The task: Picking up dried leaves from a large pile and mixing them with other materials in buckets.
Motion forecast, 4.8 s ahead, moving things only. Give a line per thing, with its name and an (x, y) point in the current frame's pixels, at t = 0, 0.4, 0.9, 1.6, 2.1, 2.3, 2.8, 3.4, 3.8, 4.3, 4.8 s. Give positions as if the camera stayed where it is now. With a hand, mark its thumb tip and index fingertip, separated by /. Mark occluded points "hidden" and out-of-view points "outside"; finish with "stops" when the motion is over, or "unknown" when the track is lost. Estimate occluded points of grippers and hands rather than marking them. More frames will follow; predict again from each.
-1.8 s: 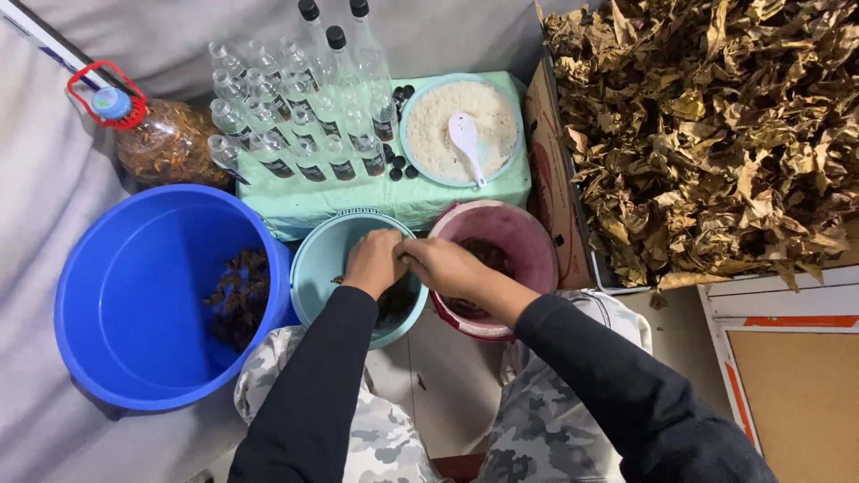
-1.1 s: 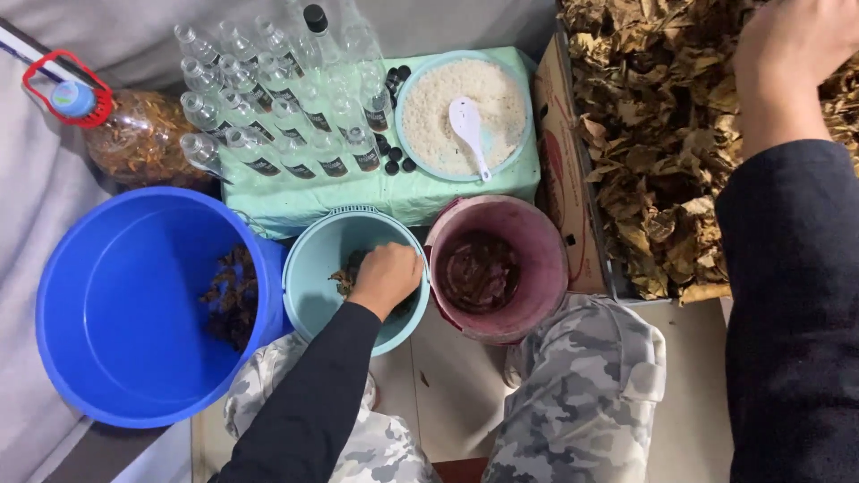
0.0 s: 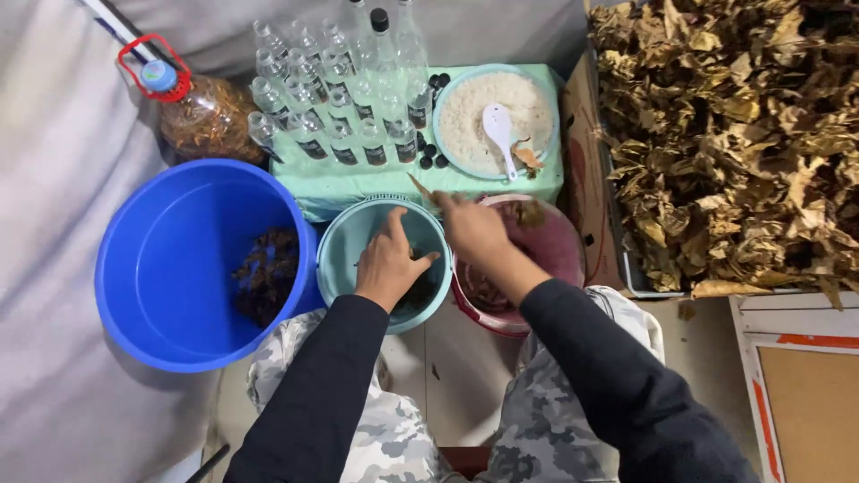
dried brown leaves: (483, 209) (408, 264) (406, 260) (415, 251) (405, 263) (401, 267) (400, 274) hidden hidden hidden hidden
left hand: (429, 251)/(403, 212) (394, 259)/(399, 223) (392, 256)/(398, 246) (406, 264)/(411, 254) (403, 277)/(399, 217) (392, 266)/(390, 249) (387, 260)/(386, 279) (402, 262)/(404, 212) (388, 255)/(389, 225) (385, 256)/(383, 265) (399, 269)/(398, 239)
right hand: (451, 218)/(434, 199) (409, 261)/(407, 262) (404, 262)/(405, 257) (407, 264)/(390, 245) (406, 268)/(391, 258) (406, 273)/(397, 257) (402, 272)/(413, 273) (396, 251)/(384, 218) (399, 251)/(388, 243) (398, 257)/(405, 258) (406, 271)/(399, 229)

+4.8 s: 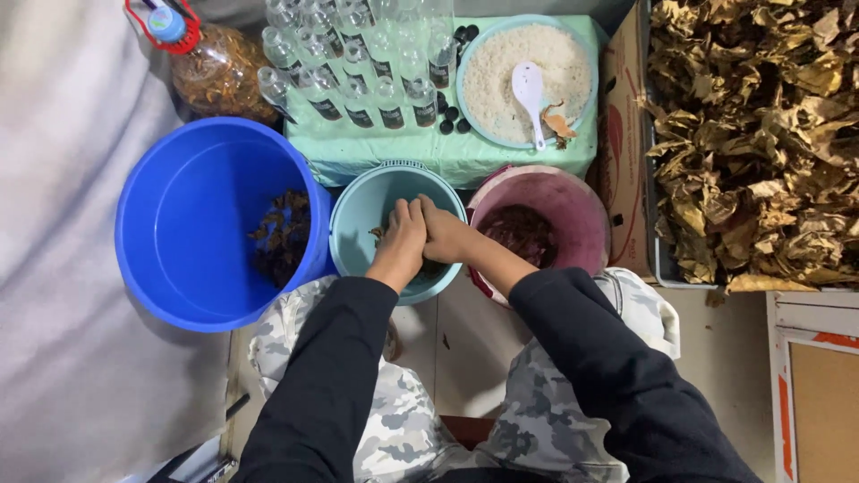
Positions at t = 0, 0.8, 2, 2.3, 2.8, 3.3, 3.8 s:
dried brown leaves: hidden (414, 235) (419, 213) hidden hidden hidden hidden
left hand: (413, 243)/(414, 211) (402, 225)/(401, 236) (407, 227)/(406, 174) (408, 226)/(405, 208) (410, 229)/(406, 242) (409, 239)/(404, 199) (428, 246)/(424, 209)
right hand: (420, 246)/(415, 200) (411, 213)/(421, 229) (412, 219)/(410, 209) (423, 227)/(416, 223) (414, 226)/(427, 229) (418, 234)/(408, 217) (442, 235)/(433, 217)

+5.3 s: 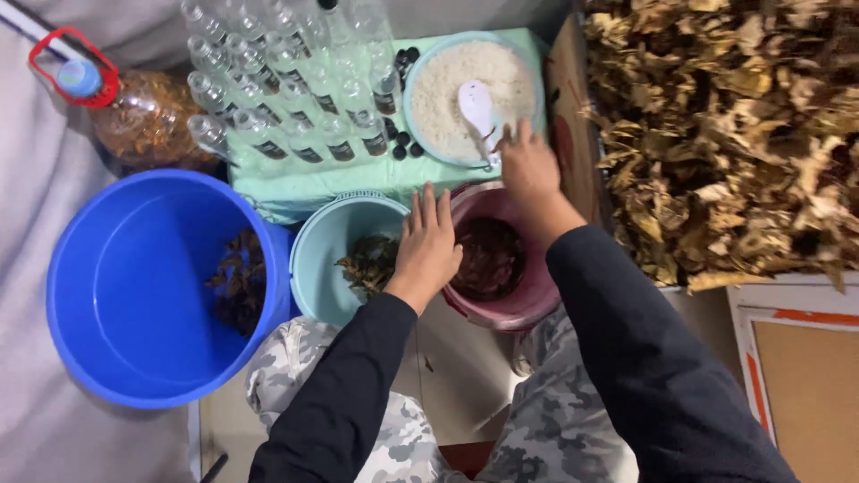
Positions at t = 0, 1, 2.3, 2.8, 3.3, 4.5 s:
left hand: (458, 247)/(445, 195) (460, 241)/(460, 219) (480, 200)/(480, 193) (476, 207)/(477, 200) (471, 219)/(469, 208) (415, 258)/(421, 248)
right hand: (508, 154)/(509, 128) (467, 234)/(465, 238) unknown

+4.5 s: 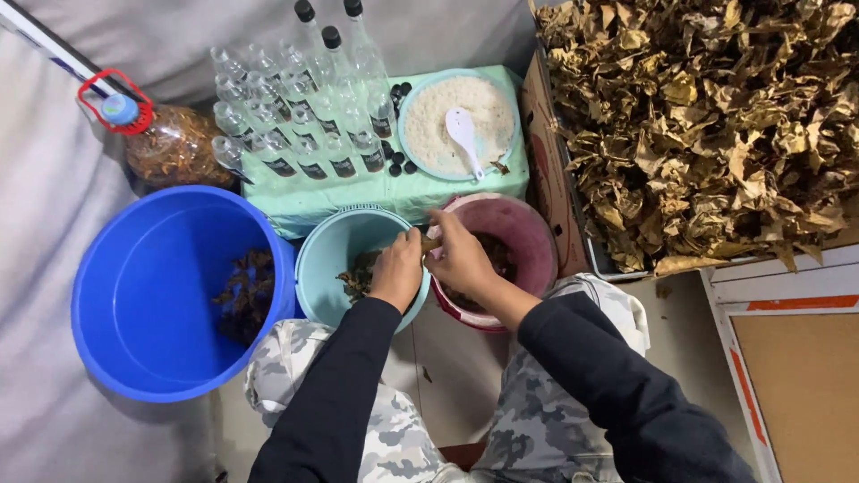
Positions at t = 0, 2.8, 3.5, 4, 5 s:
dried brown leaf: hidden hidden (385, 272) (406, 268) hidden
left hand: (409, 251)/(414, 243) (436, 236)/(418, 246) (372, 273)/(374, 258) (393, 288)/(401, 256) (397, 279)/(401, 250)

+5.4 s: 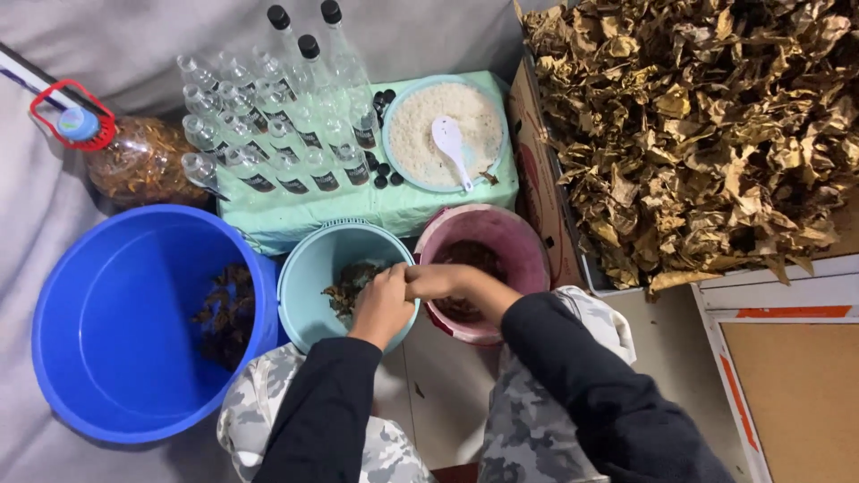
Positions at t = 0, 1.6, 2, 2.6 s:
long dried brown leaf: hidden hidden (472, 110) (389, 271)
left hand: (400, 292)/(403, 267) (417, 274)/(419, 263) (415, 266)/(407, 263) (386, 281)/(382, 270)

